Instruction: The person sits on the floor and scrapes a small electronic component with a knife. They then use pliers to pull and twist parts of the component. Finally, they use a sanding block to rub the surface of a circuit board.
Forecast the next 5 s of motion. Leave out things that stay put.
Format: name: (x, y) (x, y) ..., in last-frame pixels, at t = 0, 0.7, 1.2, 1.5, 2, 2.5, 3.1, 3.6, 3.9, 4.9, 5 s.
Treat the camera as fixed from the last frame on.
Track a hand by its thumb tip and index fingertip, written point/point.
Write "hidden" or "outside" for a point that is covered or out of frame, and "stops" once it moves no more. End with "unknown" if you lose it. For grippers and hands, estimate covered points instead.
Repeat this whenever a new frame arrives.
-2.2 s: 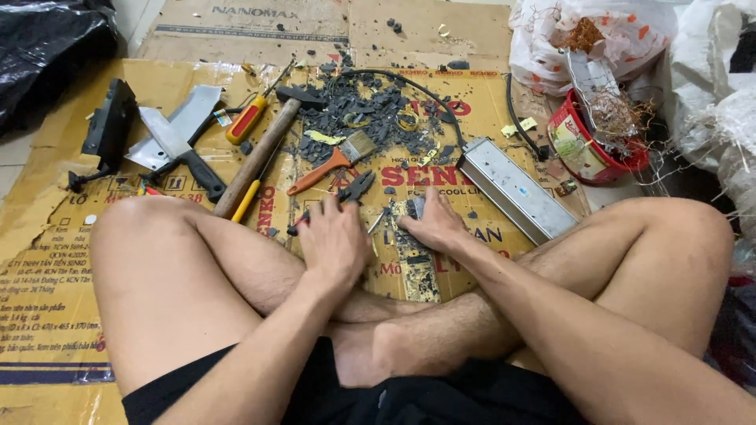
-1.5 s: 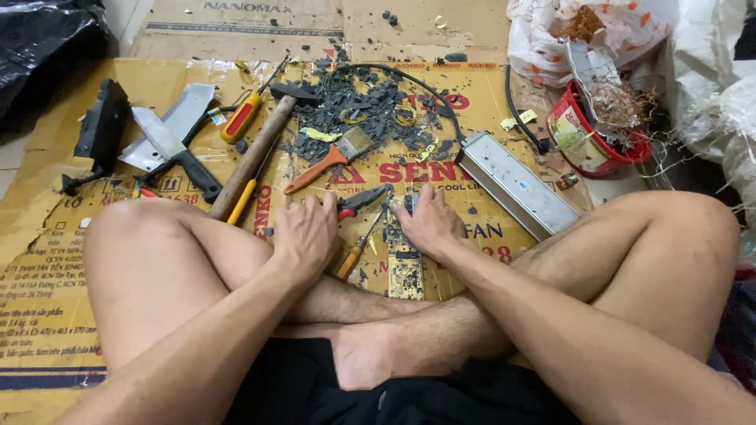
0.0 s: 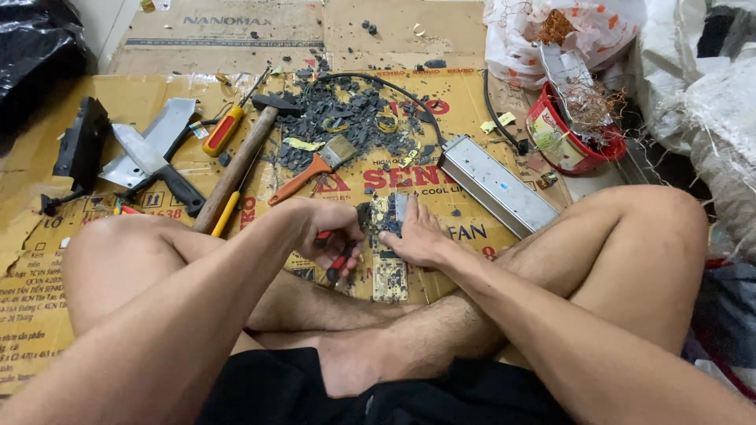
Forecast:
red and black pliers: (350, 242) (353, 239) (380, 214) (386, 217) (291, 206) (291, 206) (288, 216) stops
left hand: (360, 236)/(357, 250) (352, 219)/(365, 208) (371, 254)/(364, 242) (360, 236)/(360, 231) (307, 221)/(312, 229) (312, 229)/(284, 210) (343, 255)/(344, 252) (343, 269)/(347, 270) (344, 257)/(348, 263) (356, 277)/(364, 276) (357, 278)/(367, 269)
right hand: (379, 229)/(409, 194) (383, 228)/(407, 192) (423, 185)/(405, 201) (428, 193)/(419, 202) (588, 138)/(586, 137) (473, 162)/(482, 151) (401, 257)/(394, 213) (379, 250)/(394, 222) (378, 250)/(396, 225) stops

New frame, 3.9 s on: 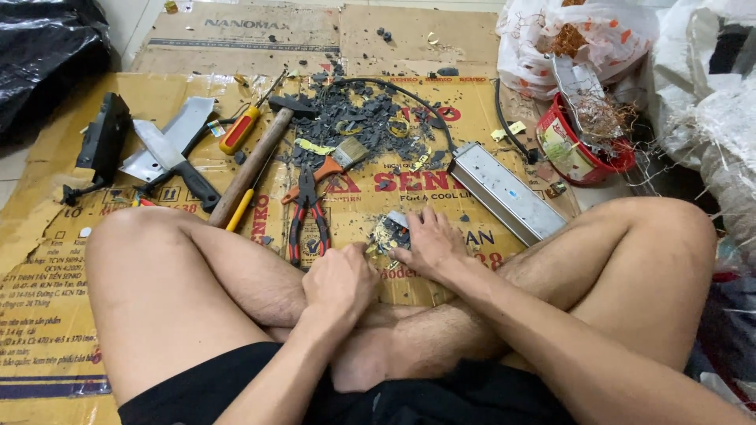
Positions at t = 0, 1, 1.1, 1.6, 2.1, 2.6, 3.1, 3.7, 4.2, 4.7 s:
left hand: (362, 253)/(365, 260) (374, 274)/(381, 274) (375, 275)/(384, 267) (377, 248)/(386, 245) (385, 241)/(389, 241) (380, 235)/(388, 236) (401, 207)/(389, 213) (384, 227)/(381, 233) (384, 246)/(388, 240) (373, 227)/(378, 228)
right hand: (393, 250)/(411, 226) (396, 256)/(409, 230) (392, 254)/(406, 228) (401, 255)/(410, 226) (403, 253)/(411, 225) (404, 254)/(411, 222) (406, 260)/(414, 226) (411, 225)/(416, 232) (409, 223)/(412, 232) (397, 238)/(406, 219)

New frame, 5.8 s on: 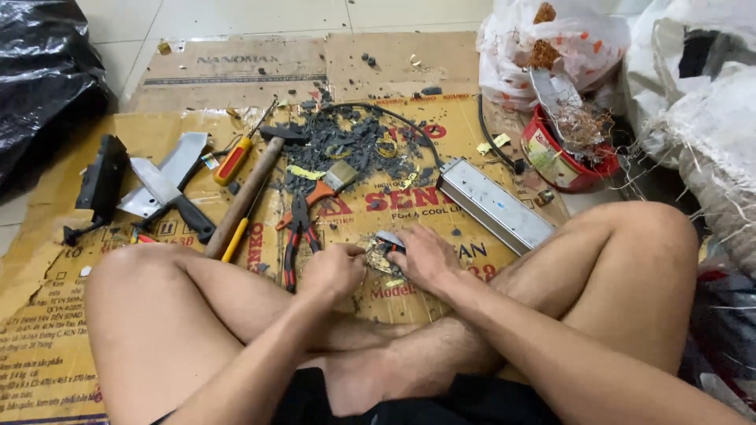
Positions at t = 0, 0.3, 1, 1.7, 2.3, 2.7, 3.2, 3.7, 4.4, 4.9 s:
circuit board with black potting residue: (393, 257) (407, 257) (404, 261) (407, 262) (409, 261) (410, 264) (405, 262) stops
left hand: (361, 260)/(363, 259) (351, 265)/(355, 256) (376, 278)/(386, 271) (391, 268)/(392, 268) (392, 260)/(397, 259) (391, 268)/(395, 271) (362, 276)/(367, 278) (360, 286)/(363, 283) (362, 284)/(373, 278) (376, 282)/(386, 280)
right hand: (388, 257)/(396, 239) (396, 235)/(410, 224) (395, 266)/(402, 229) (397, 266)/(409, 232) (406, 246)/(411, 246) (418, 244)/(408, 244) (398, 248)/(392, 233) (401, 250)/(399, 241) (402, 251)/(397, 242) (401, 254)/(397, 247)

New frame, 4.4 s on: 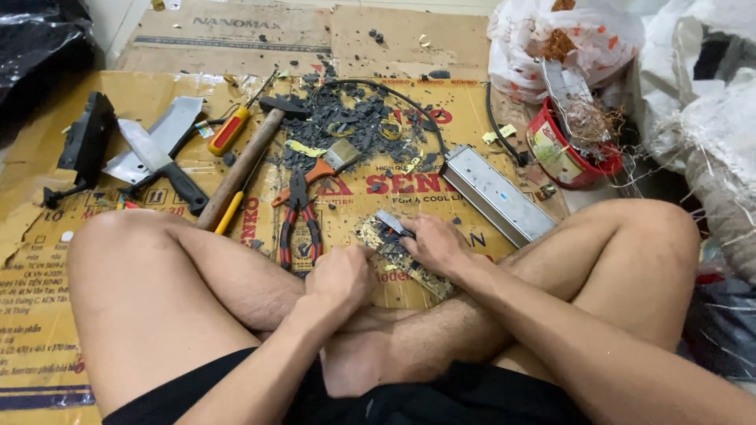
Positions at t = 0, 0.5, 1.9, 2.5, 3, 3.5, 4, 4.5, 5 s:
left hand: (365, 269)/(375, 264) (379, 267)/(389, 266) (385, 252)/(391, 247) (378, 242)/(386, 250) (380, 233)/(375, 248) (388, 244)/(382, 255) (393, 269)/(394, 259) (401, 253)/(406, 249) (390, 260)/(398, 256)

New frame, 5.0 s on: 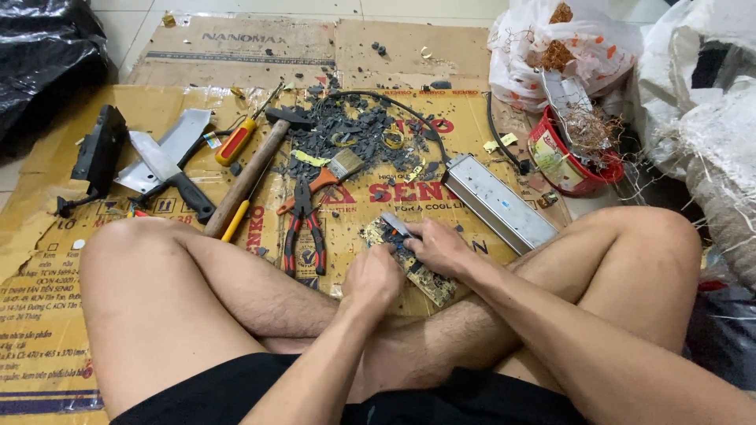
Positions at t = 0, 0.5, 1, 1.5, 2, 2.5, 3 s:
circuit board with black potting residue: (410, 259) (411, 259) (408, 256) (405, 254) (390, 254) stops
small screwdriver with amber handle: hidden hidden hidden hidden (378, 253) (367, 247) (356, 241)
left hand: (392, 264)/(400, 260) (387, 255)/(385, 261) (391, 245)/(397, 259) (392, 255)/(393, 258) (376, 263)/(382, 261) (377, 266)/(382, 259) (350, 241)/(359, 245)
right hand: (405, 246)/(397, 237) (409, 245)/(401, 237) (409, 243)/(401, 237) (399, 238)/(399, 231) (395, 268)/(400, 248) (391, 267)/(401, 242) (387, 265)/(401, 239)

